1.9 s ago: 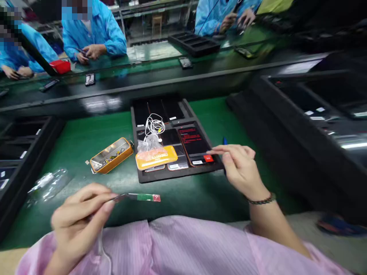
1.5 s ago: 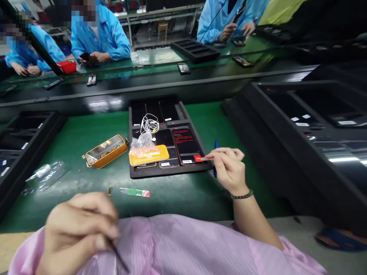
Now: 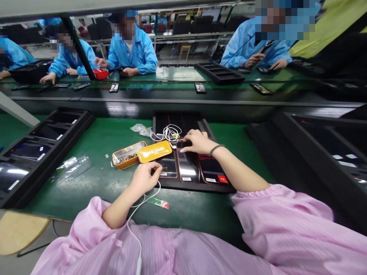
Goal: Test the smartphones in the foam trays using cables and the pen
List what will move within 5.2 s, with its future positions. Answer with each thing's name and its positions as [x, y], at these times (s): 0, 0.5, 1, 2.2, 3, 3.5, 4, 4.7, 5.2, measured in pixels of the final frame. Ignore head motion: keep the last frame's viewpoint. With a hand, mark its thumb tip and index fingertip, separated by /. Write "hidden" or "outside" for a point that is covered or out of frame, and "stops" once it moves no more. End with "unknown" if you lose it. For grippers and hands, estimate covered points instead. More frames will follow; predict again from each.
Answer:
orange-edged smartphone: [188, 163] [188, 169] [172, 173] [167, 176] [168, 185] [174, 197] [175, 196] [171, 183] [166, 180]
thin black test card strip: [162, 169] [155, 159] [147, 158] [147, 162] [149, 161] [154, 172] hidden hidden hidden
left hand: [160, 169]/[163, 172] [155, 158]/[152, 160] [146, 158]/[144, 156] [149, 161]/[143, 155] [152, 162]/[148, 155] [154, 170]/[169, 164] [160, 166]/[168, 162] [158, 160]/[156, 166] [152, 159]/[152, 165]
right hand: [179, 150]/[184, 144] [186, 172]/[199, 164] [179, 168]/[188, 168] [171, 171]/[168, 159] [174, 171]/[160, 165] [195, 179]/[160, 188] [200, 182]/[160, 183] [170, 189]/[165, 162] [169, 185]/[161, 164]

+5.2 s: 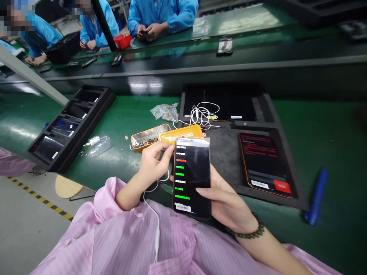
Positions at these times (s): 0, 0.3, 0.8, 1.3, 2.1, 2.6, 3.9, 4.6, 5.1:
left hand: [174, 147]/[175, 153] [173, 149]/[177, 154] [175, 152]/[179, 156] [174, 153]/[179, 155] [179, 158]/[182, 161] stops
right hand: [195, 185]/[186, 154] [193, 178]/[187, 154] [195, 168]/[186, 156] [199, 171]/[187, 158] [204, 164]/[189, 159] [198, 166]/[187, 160] stops

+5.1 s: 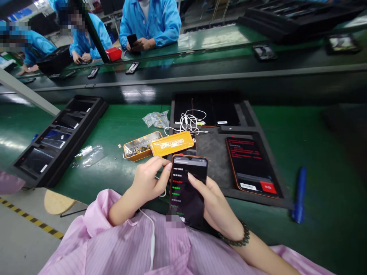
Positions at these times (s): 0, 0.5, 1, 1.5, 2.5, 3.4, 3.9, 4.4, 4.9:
orange-edged smartphone: [188, 191] [187, 191] [188, 191] [187, 191] [187, 191] [188, 191] [187, 191] [187, 192] [185, 198]
left hand: [170, 166]/[172, 170] [170, 166]/[172, 169] [170, 165]/[172, 170] [170, 164]/[172, 168] [170, 165]/[172, 168] [170, 165]/[172, 168] [170, 164]/[171, 168] [170, 164]/[170, 170] [162, 165]/[165, 172]
right hand: [188, 174]/[178, 166] [188, 174]/[178, 165] [188, 173]/[178, 167] [190, 171]/[180, 165] [188, 171]/[178, 165] [190, 171]/[180, 166] [190, 171]/[179, 165] [191, 173]/[180, 166] [197, 187]/[174, 179]

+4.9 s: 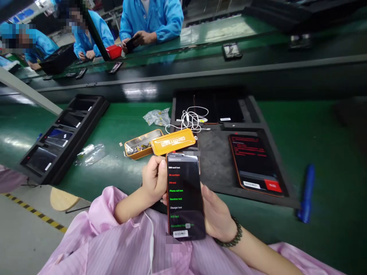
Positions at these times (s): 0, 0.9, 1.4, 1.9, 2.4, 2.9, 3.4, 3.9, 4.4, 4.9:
orange-edged smartphone: [185, 196] [189, 205] [190, 209] [193, 196] stops
left hand: [162, 163]/[166, 170] [165, 161]/[186, 155] [175, 164]/[187, 161] [178, 159]/[176, 167] [171, 161]/[171, 166] [171, 163]/[172, 166] stops
right hand: [198, 185]/[175, 177] [224, 209]/[172, 190] [214, 217]/[172, 195] [195, 183]/[178, 175] [198, 172]/[178, 170] [200, 175]/[181, 174] stops

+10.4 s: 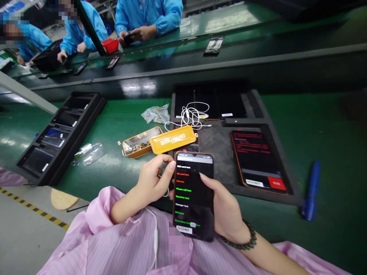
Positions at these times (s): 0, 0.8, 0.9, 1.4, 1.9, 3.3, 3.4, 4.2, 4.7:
orange-edged smartphone: [194, 196] [194, 195] [194, 195] [194, 195] [194, 195] [193, 201] stops
left hand: [174, 163]/[173, 168] [173, 164]/[173, 168] [173, 164]/[173, 168] [171, 163]/[173, 167] [170, 163]/[174, 166] [167, 167]/[170, 175] [167, 167]/[170, 175] [165, 167]/[169, 176] [161, 167]/[169, 171]
right hand: [197, 173]/[181, 169] [197, 174]/[183, 172] [197, 174]/[183, 174] [197, 173]/[183, 176] [199, 173]/[183, 176] [198, 177]/[176, 174] [199, 178]/[176, 175] [195, 179]/[173, 173] [200, 179]/[177, 181]

